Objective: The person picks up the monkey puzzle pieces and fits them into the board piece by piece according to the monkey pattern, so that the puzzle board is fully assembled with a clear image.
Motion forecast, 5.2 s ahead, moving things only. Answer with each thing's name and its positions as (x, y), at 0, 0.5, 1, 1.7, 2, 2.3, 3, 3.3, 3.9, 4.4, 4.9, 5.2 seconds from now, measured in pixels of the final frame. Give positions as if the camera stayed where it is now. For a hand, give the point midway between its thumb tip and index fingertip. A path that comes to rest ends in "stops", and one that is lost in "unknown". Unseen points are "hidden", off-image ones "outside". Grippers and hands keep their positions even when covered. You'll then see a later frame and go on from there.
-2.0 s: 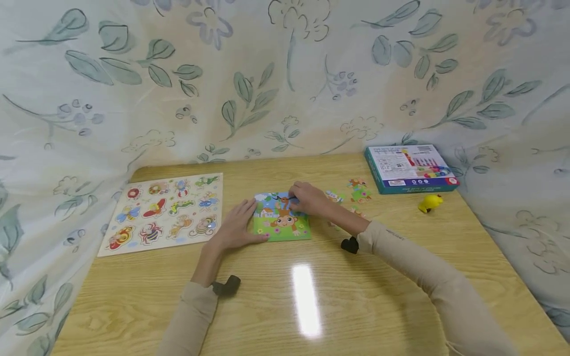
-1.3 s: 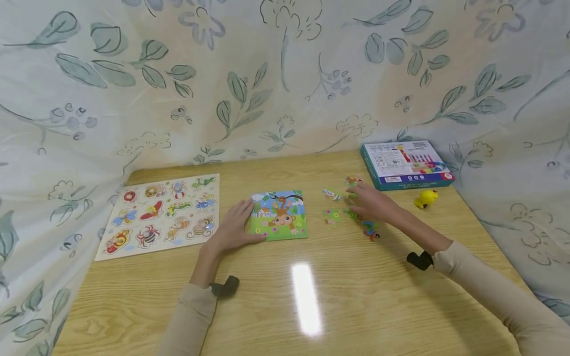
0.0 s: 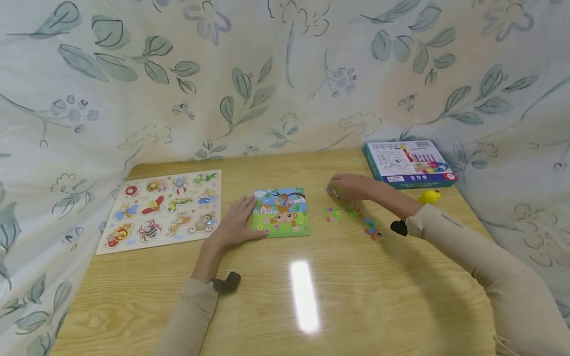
puzzle piece with white house: (334, 192) (331, 190) (331, 190) (330, 187) (322, 184) (311, 190) (263, 205) (263, 210) stops
right hand: (338, 192) (333, 191) (334, 190) (335, 185) (324, 183) (310, 190) (266, 206) (265, 213) (265, 216) stops

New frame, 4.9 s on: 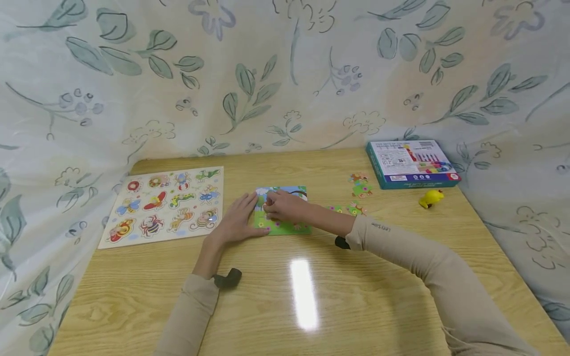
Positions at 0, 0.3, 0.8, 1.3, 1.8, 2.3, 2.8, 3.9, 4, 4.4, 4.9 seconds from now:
orange monkey face puzzle piece: (359, 178) (359, 178) (359, 178) (359, 178) (359, 178) (360, 177) (358, 178) (344, 171) stops
right hand: (268, 215) (269, 215) (336, 191) (368, 192) (364, 182) (360, 178) (359, 179) (344, 173) stops

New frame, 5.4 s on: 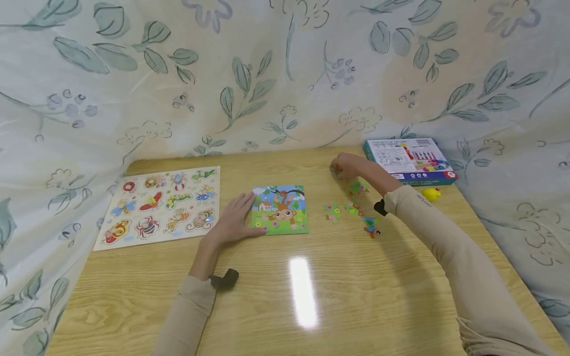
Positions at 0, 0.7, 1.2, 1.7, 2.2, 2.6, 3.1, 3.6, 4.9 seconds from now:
orange monkey face puzzle piece: (337, 170) (337, 169) (337, 169) (340, 171) (321, 191) (289, 208) (284, 212) stops
right hand: (337, 172) (338, 172) (338, 173) (344, 172) (321, 181) (293, 205) (282, 215) (281, 214) (286, 209)

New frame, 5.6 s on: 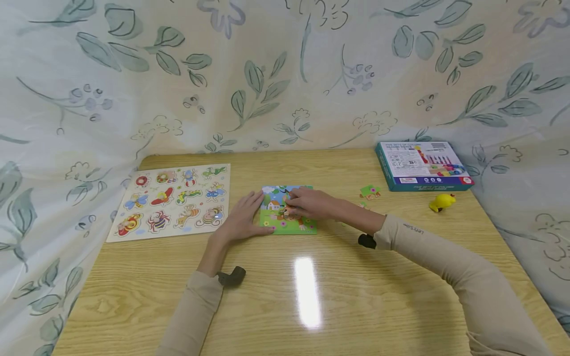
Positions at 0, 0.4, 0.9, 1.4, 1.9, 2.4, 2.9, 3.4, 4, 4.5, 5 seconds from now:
right hand: (290, 209) (290, 212) (290, 211) (302, 199) (367, 194) (376, 195) (373, 192) (370, 196) (367, 214) (384, 229) (380, 232)

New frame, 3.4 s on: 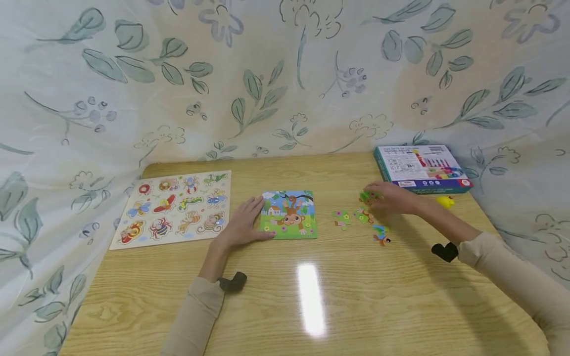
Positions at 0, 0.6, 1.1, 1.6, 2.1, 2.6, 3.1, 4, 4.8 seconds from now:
blue and orange puzzle piece: (381, 235) (381, 235) (380, 234) (379, 232) (382, 233) (365, 227) (330, 218) (303, 208) (297, 207)
right hand: (370, 199) (367, 217) (384, 232) (381, 235) (380, 237) (369, 226) (336, 217) (303, 207) (304, 216)

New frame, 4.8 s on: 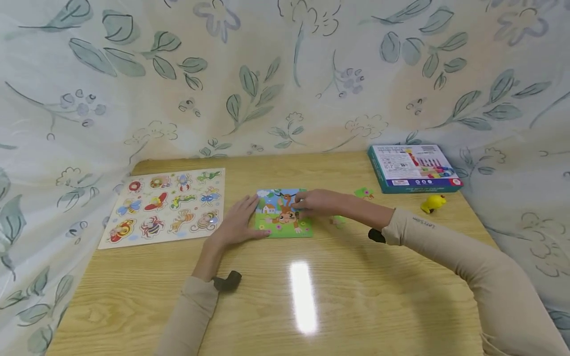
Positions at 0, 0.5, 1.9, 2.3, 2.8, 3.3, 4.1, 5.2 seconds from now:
right hand: (299, 215) (299, 215) (298, 212) (300, 213) (300, 214) (300, 215) (298, 213) (371, 210)

